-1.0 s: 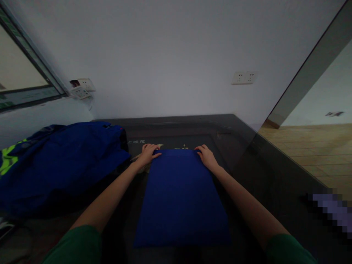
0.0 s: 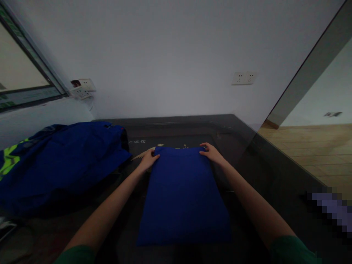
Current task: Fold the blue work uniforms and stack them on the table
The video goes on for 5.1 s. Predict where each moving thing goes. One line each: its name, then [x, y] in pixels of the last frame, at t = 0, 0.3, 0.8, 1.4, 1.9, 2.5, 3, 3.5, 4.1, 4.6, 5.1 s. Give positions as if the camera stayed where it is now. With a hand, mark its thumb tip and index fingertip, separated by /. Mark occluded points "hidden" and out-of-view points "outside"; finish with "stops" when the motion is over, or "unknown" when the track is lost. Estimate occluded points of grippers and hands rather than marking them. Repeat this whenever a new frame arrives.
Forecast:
left hand: [159, 155]/[158, 152] [158, 149]/[155, 143] [160, 154]/[157, 143] [173, 158]/[174, 149] [170, 157]/[173, 150] [177, 193]/[185, 180] [181, 215]/[186, 195] [169, 222]/[180, 202] [185, 231]/[188, 199] [185, 238]/[189, 202] [155, 192]/[154, 177]
right hand: [201, 152]/[199, 147] [202, 149]/[199, 143] [201, 152]/[196, 146] [187, 158]/[189, 148] [193, 156]/[194, 147] [189, 191]/[187, 175] [183, 214]/[180, 191] [196, 218]/[190, 196] [188, 231]/[184, 201] [189, 236]/[183, 204] [220, 188]/[215, 175]

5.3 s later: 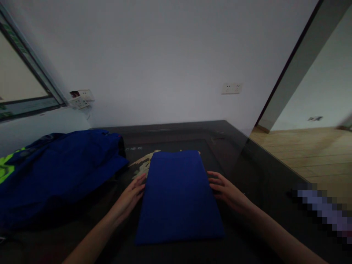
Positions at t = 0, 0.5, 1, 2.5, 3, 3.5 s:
folded blue work uniform: [178, 191] [198, 186] [251, 162] [260, 155] stops
left hand: [144, 183]/[147, 174] [167, 188]/[174, 182] [236, 169]/[230, 161] [243, 163]/[239, 154] [176, 175]/[178, 173] [123, 175]/[129, 171]
right hand: [211, 184]/[205, 174] [223, 174]/[214, 164] [271, 153]/[262, 151] [271, 145]/[270, 142] [240, 165]/[241, 158] [238, 164]/[235, 157]

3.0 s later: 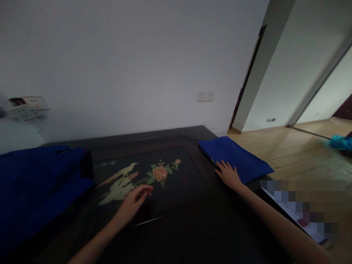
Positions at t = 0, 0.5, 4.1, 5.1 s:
dark blue shirt with reflective stripe: [36, 187] [36, 187] [148, 202] [128, 195]
left hand: [149, 193]/[153, 190] [77, 207]/[88, 200] [115, 150]/[116, 152] [175, 142]/[188, 141]
right hand: [216, 170]/[217, 162] [215, 169]/[213, 162] [188, 188]/[185, 186] unknown

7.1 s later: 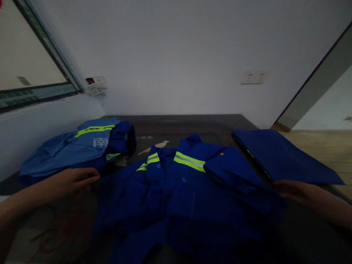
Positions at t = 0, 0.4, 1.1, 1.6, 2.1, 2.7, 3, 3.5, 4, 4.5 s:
dark blue shirt with reflective stripe: [184, 198] [183, 198] [183, 197] [189, 200] [185, 207] [186, 208] [183, 205] [180, 212] [179, 215] [177, 215]
left hand: [100, 180]/[101, 183] [156, 159]/[160, 154] [168, 146]/[170, 132] [163, 164]/[165, 155] [153, 171]/[162, 174] [153, 184]/[159, 175] [146, 145]/[148, 150] [160, 160]/[164, 157] [154, 185]/[159, 185] [150, 189]/[161, 182]
right hand: [280, 192]/[275, 186] [213, 147]/[209, 144] [212, 148]/[210, 147] [230, 156]/[224, 144] [231, 180]/[226, 175] [233, 180]/[225, 174] [229, 163]/[227, 163] [196, 168]/[195, 143] [202, 188]/[197, 170] [184, 185]/[180, 165]

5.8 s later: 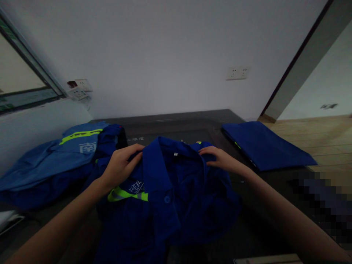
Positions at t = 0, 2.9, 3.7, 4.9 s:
dark blue shirt with reflective stripe: [171, 203] [181, 126] [186, 135] [184, 130]

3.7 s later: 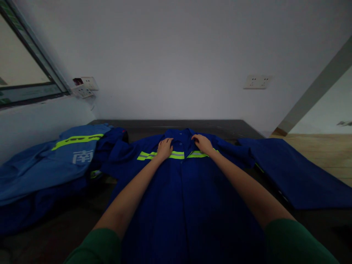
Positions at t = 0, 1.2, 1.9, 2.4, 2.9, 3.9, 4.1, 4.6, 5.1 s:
left hand: [172, 146]/[173, 139] [178, 144]/[180, 141] [176, 144]/[179, 139] [157, 136]/[160, 131] [125, 156]/[121, 153] [114, 158]/[114, 158] [109, 156]/[110, 156] [113, 155]/[109, 149] [111, 150]/[106, 143]
right hand: [196, 142]/[191, 140] [186, 142]/[182, 139] [182, 145]/[181, 141] [181, 147]/[179, 142] [181, 146]/[177, 141] [157, 146]/[160, 141] unknown

